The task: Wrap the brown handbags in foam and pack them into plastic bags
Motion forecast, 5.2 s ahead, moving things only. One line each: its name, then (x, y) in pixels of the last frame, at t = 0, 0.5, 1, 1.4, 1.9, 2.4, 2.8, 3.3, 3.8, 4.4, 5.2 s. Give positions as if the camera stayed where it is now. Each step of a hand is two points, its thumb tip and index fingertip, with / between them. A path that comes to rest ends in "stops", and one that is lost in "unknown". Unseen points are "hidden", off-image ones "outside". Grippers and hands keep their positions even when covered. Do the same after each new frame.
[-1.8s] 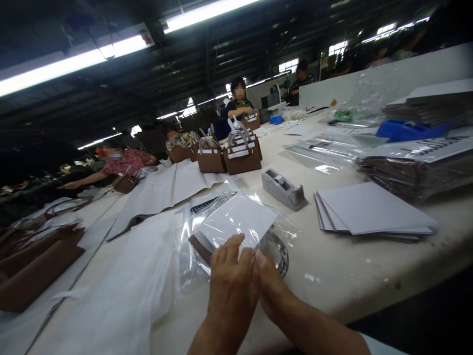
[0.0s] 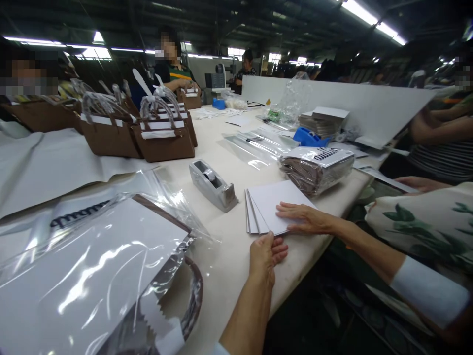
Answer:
white cardboard sheet: (92, 276) (92, 276) (92, 276) (92, 276) (92, 276) (97, 277) (107, 272) (107, 245) (100, 245) (84, 244) (86, 268)
white cardboard sheet with brown back: (282, 204) (285, 204) (282, 203) (292, 203) (277, 321) (295, 347) outside outside (212, 304) (169, 280) hidden
clear printed plastic bag: (100, 281) (100, 281) (100, 281) (100, 281) (100, 281) (92, 303) (101, 296) (109, 261) (103, 261) (108, 250) (91, 284)
foam-wrapped brown handbag: (103, 296) (103, 296) (103, 296) (103, 296) (103, 296) (102, 298) (105, 296) (112, 269) (105, 271) (101, 269) (93, 299)
left hand: (272, 230)/(277, 236) (277, 226)/(281, 231) (282, 229)/(279, 237) (260, 222)/(277, 234) (254, 329)/(252, 309) outside outside/(177, 343) (141, 329)/(139, 316) (144, 330)/(140, 321) (119, 322)/(119, 304) outside/(123, 351)
right hand: (290, 231)/(276, 215) (288, 233)/(276, 216) (285, 233)/(275, 221) (313, 217)/(298, 205) unknown

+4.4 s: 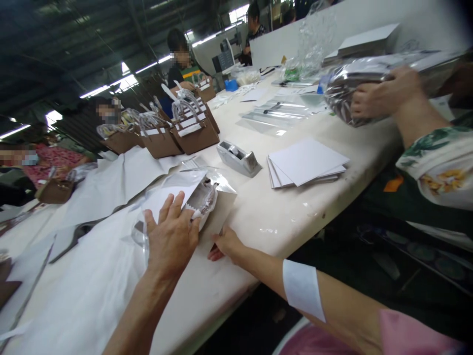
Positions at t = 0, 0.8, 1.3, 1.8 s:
white cardboard sheet: (170, 197) (175, 206) (173, 196) hidden
clear printed plastic bag: (181, 202) (179, 216) (188, 211) (175, 192)
foam-wrapped brown handbag: (181, 212) (182, 223) (187, 219) (172, 200)
left hand: (197, 218)/(195, 214) (199, 236)/(202, 228) (163, 203)/(172, 206) (34, 124)/(43, 125)

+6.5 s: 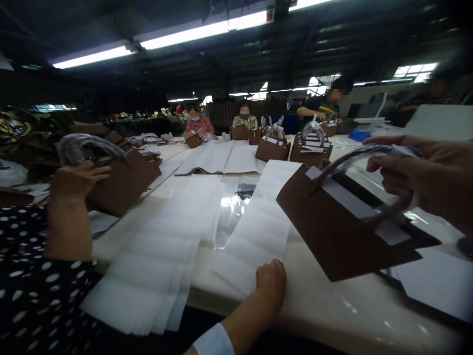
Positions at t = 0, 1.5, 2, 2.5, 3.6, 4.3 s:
brown handbag: (351, 222) (261, 235) (271, 199) (277, 226) stops
white foam sheet: (262, 225) hidden (284, 175) (278, 163) (257, 194) (252, 235)
left hand: (284, 279)/(281, 270) (267, 241)/(267, 231) (239, 204)/(232, 187) unknown

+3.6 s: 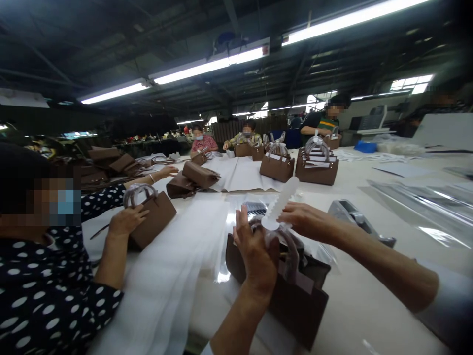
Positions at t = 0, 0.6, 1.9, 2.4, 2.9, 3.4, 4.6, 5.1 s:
brown handbag: (285, 286) (285, 286) (326, 295) (325, 272) (341, 278) (334, 281) hidden hidden
white foam sheet: (262, 222) (259, 274) (315, 323) (317, 304) (307, 303) (311, 274) hidden hidden
left hand: (275, 234)/(268, 221) (237, 309)/(241, 310) (299, 309)/(305, 305) (300, 287)/(301, 289) (348, 239)/(325, 241) (330, 311)/(341, 297) unknown
right hand: (288, 219)/(276, 227) (290, 221)/(289, 207) (289, 231)/(289, 226) outside/(327, 336) (340, 347)/(315, 315) (353, 347)/(347, 324) (402, 225)/(399, 226) (393, 226)/(398, 232)

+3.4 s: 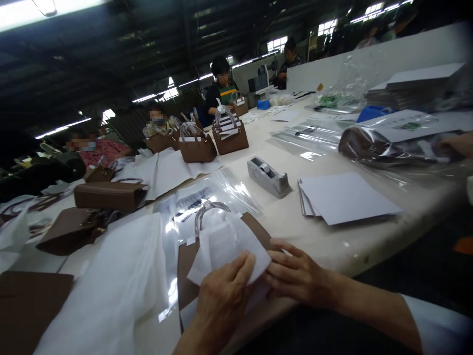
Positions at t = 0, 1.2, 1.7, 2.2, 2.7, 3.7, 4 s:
piece of clear tape: hidden hidden (280, 173) (287, 187) (256, 256) (271, 285) (276, 292)
right hand: (268, 294)/(261, 279) (282, 165)/(282, 166) (280, 167)/(284, 170) (286, 180)/(288, 183) (260, 257)/(274, 266) (271, 296)/(282, 285) (276, 293)/(293, 293)

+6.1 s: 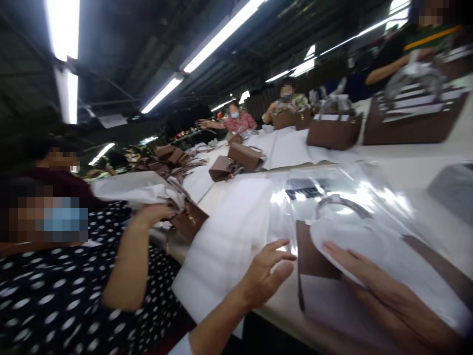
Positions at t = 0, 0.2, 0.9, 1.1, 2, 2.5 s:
brown handbag: hidden (401, 291) (383, 285) (385, 285) (372, 276) (373, 274)
white foam sheet: hidden (389, 280) (376, 277) (374, 276) (369, 279) (368, 274)
left hand: (296, 264)/(301, 256) (306, 292)/(301, 273) (309, 270)/(308, 273) (307, 269)/(306, 273) (306, 288)/(320, 287) (312, 290)/(327, 289)

